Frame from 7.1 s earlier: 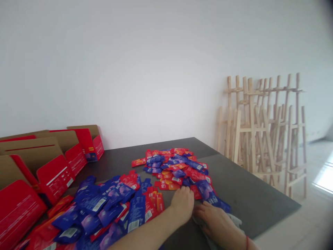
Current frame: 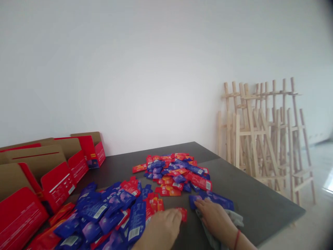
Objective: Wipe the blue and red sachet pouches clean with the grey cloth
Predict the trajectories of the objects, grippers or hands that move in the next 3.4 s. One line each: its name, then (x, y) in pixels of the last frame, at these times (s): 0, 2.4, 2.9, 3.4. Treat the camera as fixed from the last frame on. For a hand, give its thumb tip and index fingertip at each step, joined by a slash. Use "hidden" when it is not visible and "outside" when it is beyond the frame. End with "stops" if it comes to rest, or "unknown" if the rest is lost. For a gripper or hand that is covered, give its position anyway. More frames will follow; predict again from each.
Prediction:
grey cloth: (219, 229) (200, 236) (198, 229) (200, 218)
red sachet pouch: (181, 215) (131, 220) stops
blue sachet pouch: (197, 201) (178, 223) hidden hidden
left hand: (171, 221)/(179, 216) outside unknown
right hand: (207, 218)/(194, 204) (174, 205)/(172, 209) (191, 218)/(178, 217) (192, 240)/(187, 242)

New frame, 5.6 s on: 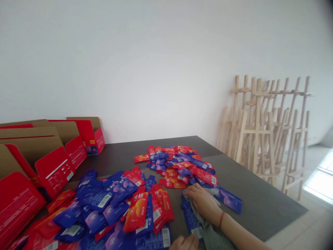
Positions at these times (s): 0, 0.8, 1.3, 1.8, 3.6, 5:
grey cloth: (211, 229) (203, 211) (230, 223) (236, 225) (203, 225) hidden
blue sachet pouch: hidden hidden (187, 205) (152, 191) (133, 207) (133, 207)
blue sachet pouch: (228, 199) (228, 199) (228, 199) (217, 190) (183, 193) (186, 204)
right hand: (195, 199)/(184, 196) (192, 212)/(182, 211) (220, 200)/(216, 192) (225, 198)/(221, 195) (194, 212)/(185, 206) unknown

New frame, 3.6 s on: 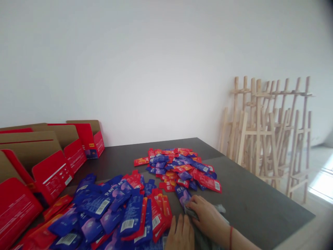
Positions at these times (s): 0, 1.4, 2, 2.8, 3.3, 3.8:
grey cloth: (206, 233) hidden (211, 228) (200, 206) (213, 223) (224, 228)
blue sachet pouch: (184, 199) (187, 209) (186, 209) (185, 206) (188, 214) (196, 222)

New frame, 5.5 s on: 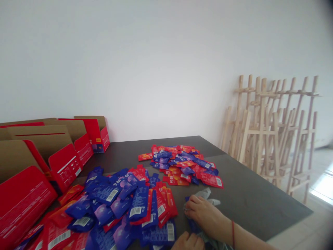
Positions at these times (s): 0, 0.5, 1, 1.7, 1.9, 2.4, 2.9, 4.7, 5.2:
grey cloth: (211, 226) (215, 228) (217, 217) (218, 215) (216, 217) (218, 220) (223, 221) (208, 207) (209, 222)
blue sachet pouch: hidden hidden (195, 215) (153, 206) (145, 209) (150, 206) (147, 199) stops
red sachet pouch: (210, 180) (210, 180) (210, 180) (210, 180) (212, 179) (205, 187) (199, 193) hidden hidden
right hand: (188, 221)/(188, 220) (194, 202)/(185, 205) (211, 238)/(206, 244) (207, 196)/(194, 188) (206, 194)/(198, 177) (202, 198)/(195, 190) (215, 199)/(205, 193) (199, 225)/(193, 227) (190, 197)/(183, 195)

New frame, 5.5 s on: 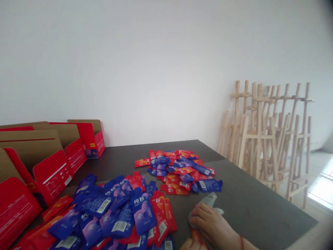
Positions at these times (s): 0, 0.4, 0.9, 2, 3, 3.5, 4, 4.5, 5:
grey cloth: (206, 208) (215, 231) (217, 228) (199, 241) (211, 231) (212, 238) (220, 235) (221, 236) (222, 237)
red sachet pouch: hidden (193, 217) (197, 219) (147, 211) stops
red sachet pouch: (174, 190) (174, 190) (174, 190) (184, 209) (184, 206) (188, 216) (191, 213) (193, 222) (199, 223)
right hand: (199, 224)/(189, 224) (191, 199)/(184, 198) (204, 210)/(196, 209) (200, 232)/(189, 225) (193, 217)/(186, 221) (187, 205)/(179, 207) (206, 210)/(197, 209) (205, 205)/(199, 206) (206, 203)/(198, 199)

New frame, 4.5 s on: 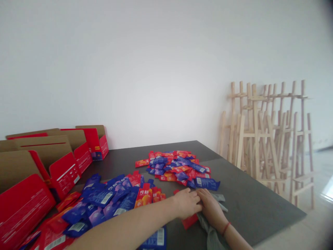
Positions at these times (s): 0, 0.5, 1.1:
left hand: (193, 214)/(197, 212) (189, 215)/(189, 216) (193, 235)/(193, 241)
right hand: (198, 200)/(193, 201) (199, 199)/(192, 195) (186, 202)/(179, 203)

